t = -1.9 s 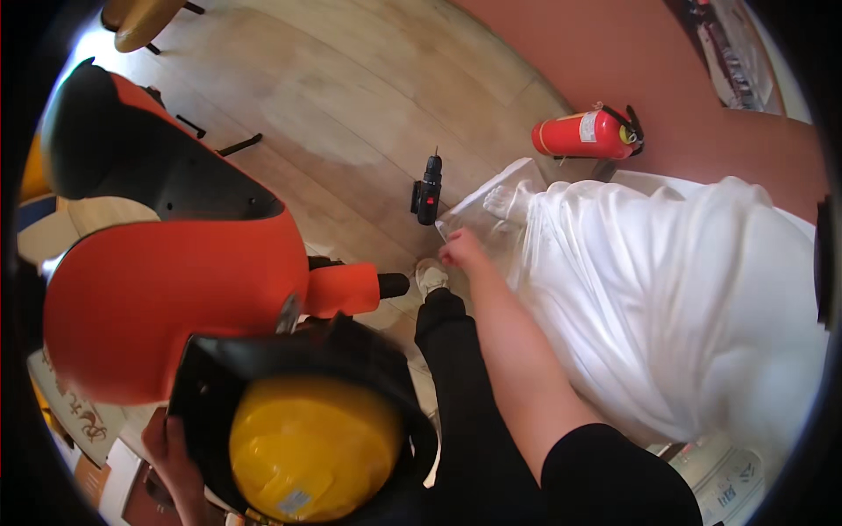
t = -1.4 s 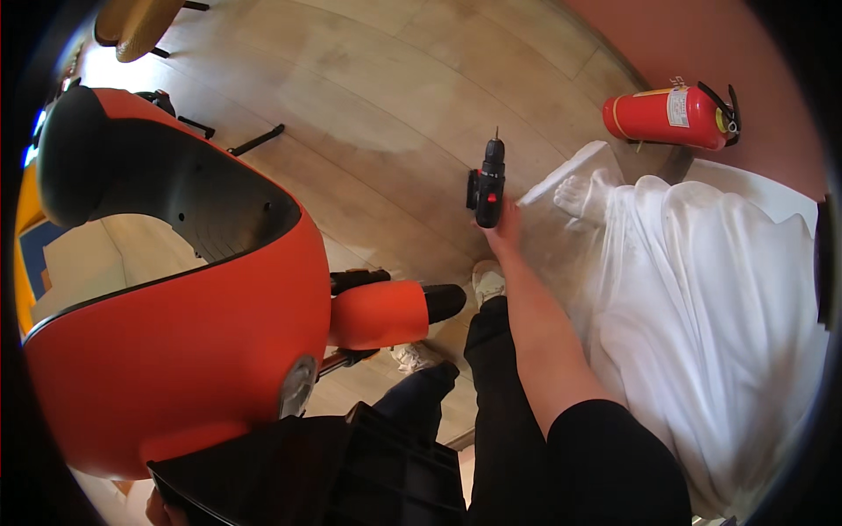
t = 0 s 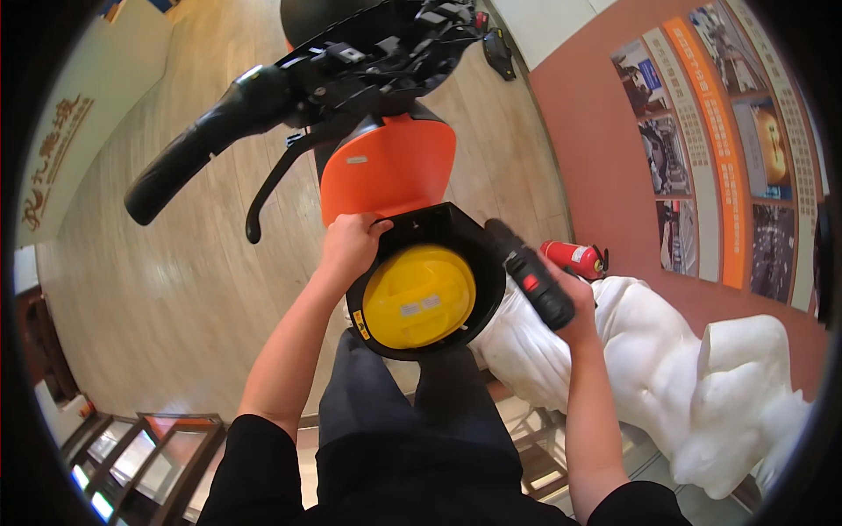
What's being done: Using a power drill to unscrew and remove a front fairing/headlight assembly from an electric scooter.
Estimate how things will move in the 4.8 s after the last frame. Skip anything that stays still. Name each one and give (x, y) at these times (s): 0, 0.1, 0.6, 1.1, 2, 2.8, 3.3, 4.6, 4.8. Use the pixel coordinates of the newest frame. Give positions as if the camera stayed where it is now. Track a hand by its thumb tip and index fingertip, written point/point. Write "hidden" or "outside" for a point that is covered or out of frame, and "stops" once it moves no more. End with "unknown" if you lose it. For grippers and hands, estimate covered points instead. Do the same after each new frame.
black and red cordless drill: (534, 279) (509, 297) (476, 284) (472, 275) (462, 284) stops
left hand: (386, 222)/(380, 221) (388, 222)/(383, 221) (389, 225)/(383, 227) (391, 225)/(384, 226) (391, 224)/(384, 228) (390, 223)/(384, 226) (392, 221)/(384, 229) (393, 227)/(394, 231) (399, 230)/(392, 230)
right hand: (540, 288)/(541, 251) (529, 296)/(525, 260) (506, 289)/(490, 261) (501, 283)/(485, 254) (493, 290)/(487, 267) (494, 292)/(477, 261) stops

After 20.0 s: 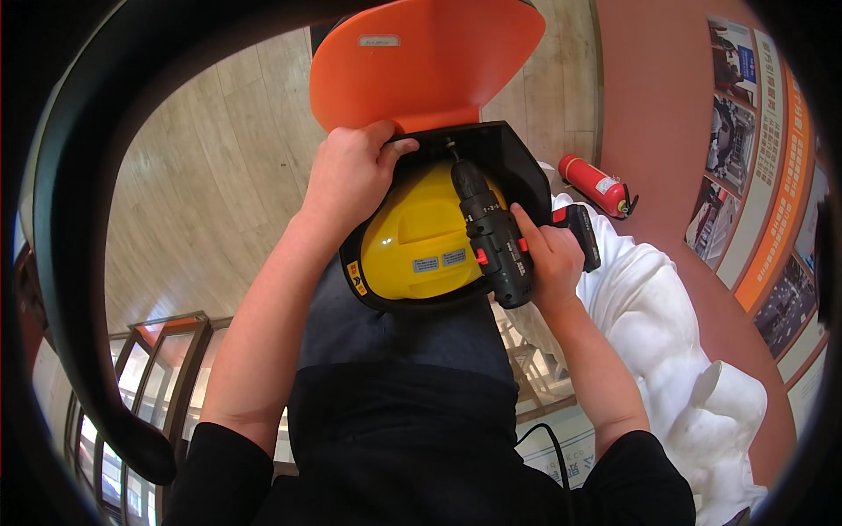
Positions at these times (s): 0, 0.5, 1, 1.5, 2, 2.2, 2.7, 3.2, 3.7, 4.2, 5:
black and red cordless drill: (496, 239) (497, 238) (497, 238) (498, 238) (498, 238) (499, 238) (498, 255) (522, 253) (565, 217) (578, 207) (557, 220)
left hand: (408, 143)/(395, 139) (408, 143)/(395, 140) (392, 136)/(386, 126) (443, 154)/(466, 141) (437, 154)/(444, 149) (434, 155)/(440, 150) (434, 158)/(451, 151) (408, 148)/(424, 131) (432, 154)/(414, 119) (426, 150)/(402, 118) (426, 147)/(402, 122)
right hand: (522, 242)/(516, 203) (523, 241)/(516, 203) (523, 242)/(516, 202) (523, 242)/(516, 202) (524, 242)/(518, 203) (523, 243)/(517, 203) (522, 261)/(518, 223) (530, 258)/(537, 220) (554, 224)/(565, 200) (550, 212)/(562, 205) (522, 230)/(542, 217)

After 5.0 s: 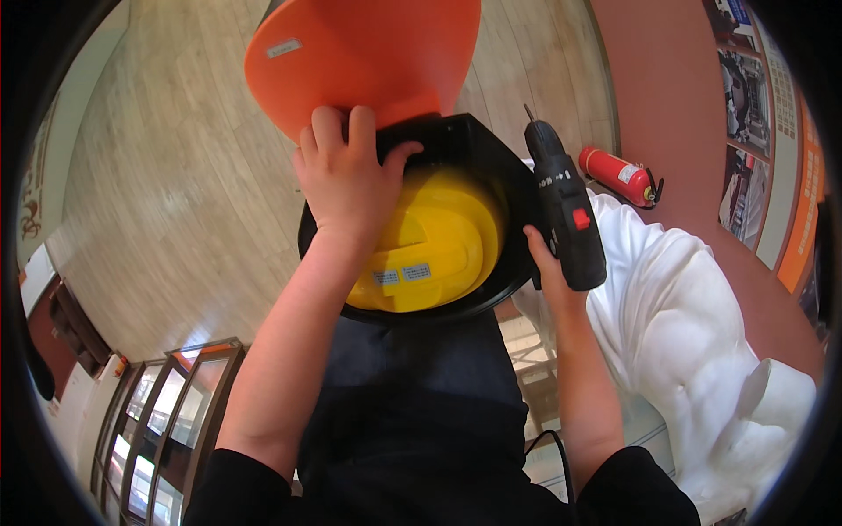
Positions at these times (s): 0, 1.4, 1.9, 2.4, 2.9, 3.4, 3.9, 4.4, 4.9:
black and red cordless drill: (567, 210) (578, 217) (579, 213) (576, 187) (585, 169) (579, 175) (579, 173) (577, 176) (583, 180)
black scooter basket with yellow helmet: (420, 224) (429, 221) (429, 219) (433, 222) (438, 219) (434, 217) (431, 216) stops
left hand: (405, 146)/(369, 122) (409, 157)/(377, 133) (408, 146)/(373, 126) (410, 144)/(372, 127) (414, 131)/(379, 109) (410, 140)/(378, 122) stops
right hand: (529, 227)/(550, 210) (538, 229)/(558, 207) (533, 228)/(557, 203) (538, 226)/(556, 194) (547, 212)/(567, 175) (538, 217)/(558, 178) (536, 212)/(563, 175) (536, 217)/(565, 177) (538, 211)/(567, 184)

